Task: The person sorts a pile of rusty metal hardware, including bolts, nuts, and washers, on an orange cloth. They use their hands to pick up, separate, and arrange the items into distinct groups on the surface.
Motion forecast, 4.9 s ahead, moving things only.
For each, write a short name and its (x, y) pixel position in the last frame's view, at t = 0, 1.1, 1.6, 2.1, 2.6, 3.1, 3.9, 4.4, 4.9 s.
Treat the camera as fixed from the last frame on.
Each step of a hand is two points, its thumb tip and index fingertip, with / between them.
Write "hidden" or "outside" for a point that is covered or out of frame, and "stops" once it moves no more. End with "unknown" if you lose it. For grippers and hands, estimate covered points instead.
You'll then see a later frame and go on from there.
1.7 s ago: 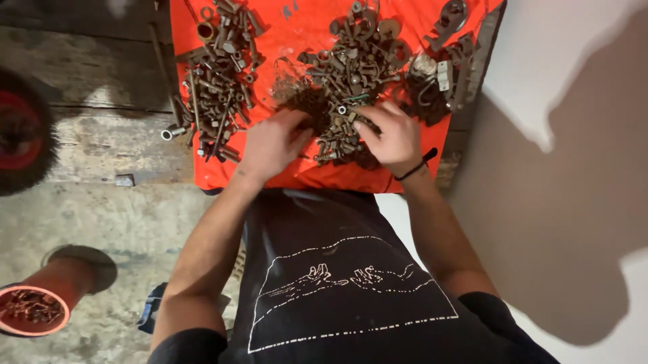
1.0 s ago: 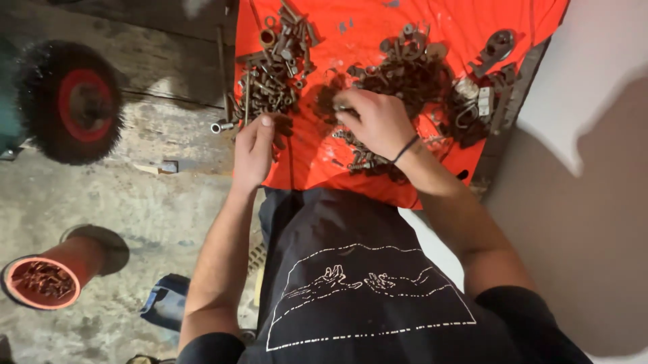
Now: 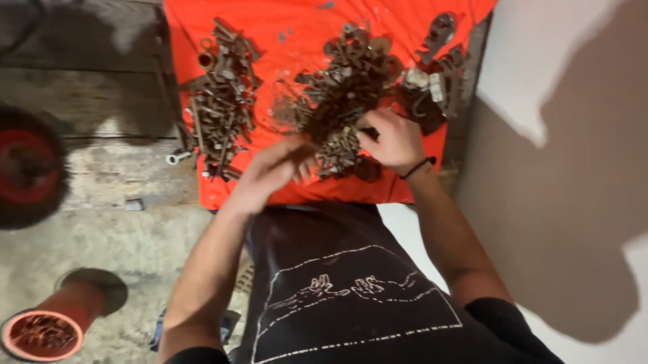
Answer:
left hand: (295, 162)/(307, 147) (231, 130)/(224, 118) (304, 170)/(294, 164) (304, 177)/(292, 176) (229, 120)/(221, 107) (219, 127)/(213, 117) (293, 124)/(296, 107) (250, 108)/(249, 99) (221, 113)/(215, 110)
right hand: (358, 133)/(362, 124) (331, 123)/(328, 115) (316, 160)/(311, 148) (310, 169)/(312, 163) (326, 99)/(323, 83) (320, 91)/(323, 80) (381, 98)/(379, 84) (355, 105)/(353, 93) (316, 99)/(315, 94)

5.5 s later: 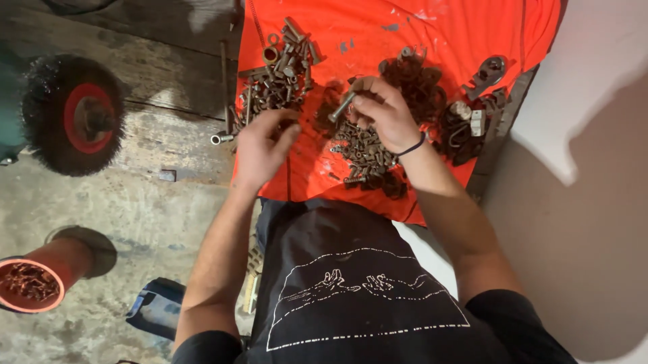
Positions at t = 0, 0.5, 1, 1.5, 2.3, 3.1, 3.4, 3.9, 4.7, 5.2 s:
long gray hex bolt: (342, 107) (303, 96) (260, 83) stops
large rusty washer: hidden hidden hidden (429, 76) (432, 91) hidden hidden hidden hidden hidden
left hand: (299, 128)/(294, 113) (273, 109)/(276, 90) (254, 99)/(249, 78) (252, 108)/(248, 95) (277, 108)/(277, 102) (291, 117)/(292, 109) (300, 122)/(299, 112) (365, 153)/(366, 125) (297, 116)/(299, 106) (260, 109)/(259, 101)
right hand: (357, 99)/(353, 92) (352, 103)/(351, 92) (417, 73)/(421, 62) (443, 90)/(450, 83) (428, 99)/(444, 78) (432, 105)/(438, 96) (418, 102)/(426, 99) (404, 136)/(405, 128) (407, 132)/(411, 117) (409, 133)/(419, 123)

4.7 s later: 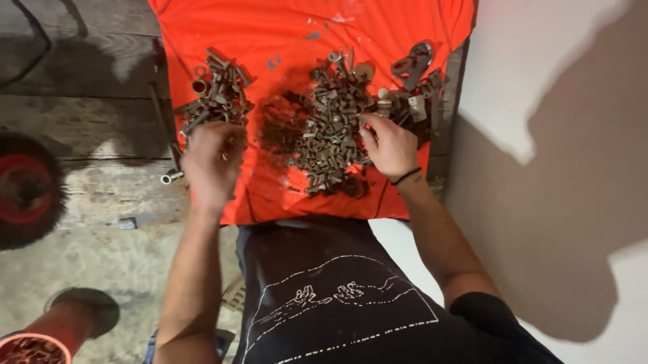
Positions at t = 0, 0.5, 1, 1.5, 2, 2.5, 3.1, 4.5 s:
left hand: (244, 141)/(241, 131) (210, 141)/(206, 133) (293, 168)/(304, 159) (229, 138)/(225, 127) (225, 147)/(222, 135) (267, 166)/(265, 156) stops
right hand: (360, 131)/(361, 117) (366, 131)/(373, 119) (333, 157)/(337, 139) (338, 120)/(337, 107) (326, 112)/(333, 94) (340, 103)/(346, 101) (305, 73)/(307, 62) (314, 105)/(314, 97)

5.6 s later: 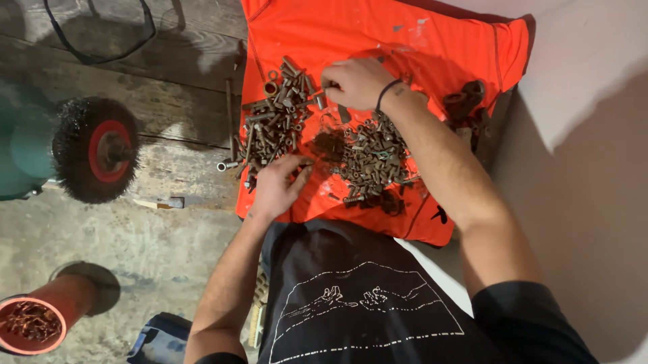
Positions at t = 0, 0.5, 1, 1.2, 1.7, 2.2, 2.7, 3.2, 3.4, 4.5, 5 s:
shiny silver socket: (320, 101) (317, 103) (310, 111) (303, 110) (302, 117) stops
flat metal piece: hidden hidden hidden hidden hidden hidden hidden (365, 105) (381, 136) hidden hidden
left hand: (309, 170)/(309, 162) (310, 172)/(311, 162) (309, 170)/(310, 161) (312, 169)/(313, 161) (313, 171)/(315, 161) (327, 167)/(327, 153) (359, 105)/(361, 89) (364, 118)/(365, 99) (369, 136)/(373, 121) (383, 188)/(383, 169) (380, 147)/(377, 131)
right hand: (330, 92)/(330, 88) (325, 116)/(323, 96) (305, 124)/(318, 102) (298, 126)/(308, 100) (372, 121)/(371, 113) (467, 147)/(472, 129) (446, 163)/(450, 145) (416, 148)/(419, 129) (399, 145)/(402, 123) (476, 153)/(482, 146) (422, 109)/(420, 96)

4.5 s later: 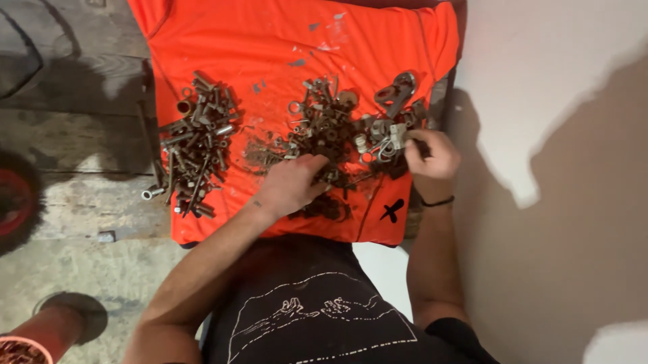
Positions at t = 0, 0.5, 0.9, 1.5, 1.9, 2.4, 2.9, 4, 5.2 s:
left hand: (326, 189)/(324, 170) (313, 149)/(308, 132) (281, 204)/(281, 185) (287, 217)/(287, 198) (288, 219)/(288, 197) (283, 222)/(284, 198) (281, 221)/(281, 197) (273, 170)/(259, 138) (205, 114)/(197, 105)
right hand: (413, 140)/(418, 132) (348, 103)/(345, 90) (315, 97)/(319, 92) (264, 75)/(270, 70) (307, 100)/(308, 93) (296, 101)/(305, 98) (292, 73)/(287, 70) (300, 125)/(301, 115) (358, 147)/(357, 133)

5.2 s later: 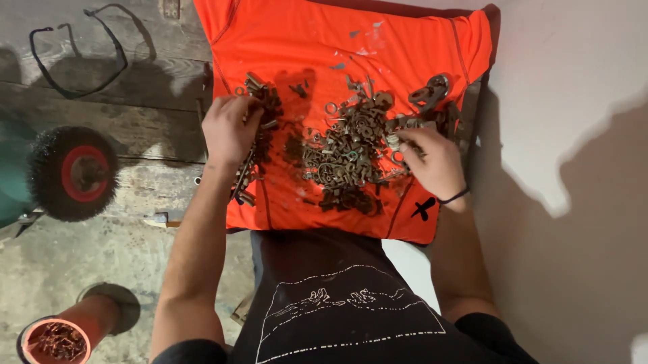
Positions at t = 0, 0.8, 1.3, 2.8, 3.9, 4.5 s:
left hand: (261, 111)/(256, 102) (280, 108)/(276, 95) (281, 105)/(283, 95) (307, 181)/(305, 171) (318, 191)/(317, 179) (312, 177)/(306, 157)
right hand: (402, 146)/(401, 133) (361, 102)/(364, 99) (385, 106)/(387, 100) (448, 126)/(449, 121) (355, 160)/(356, 154) (434, 128)/(438, 115)

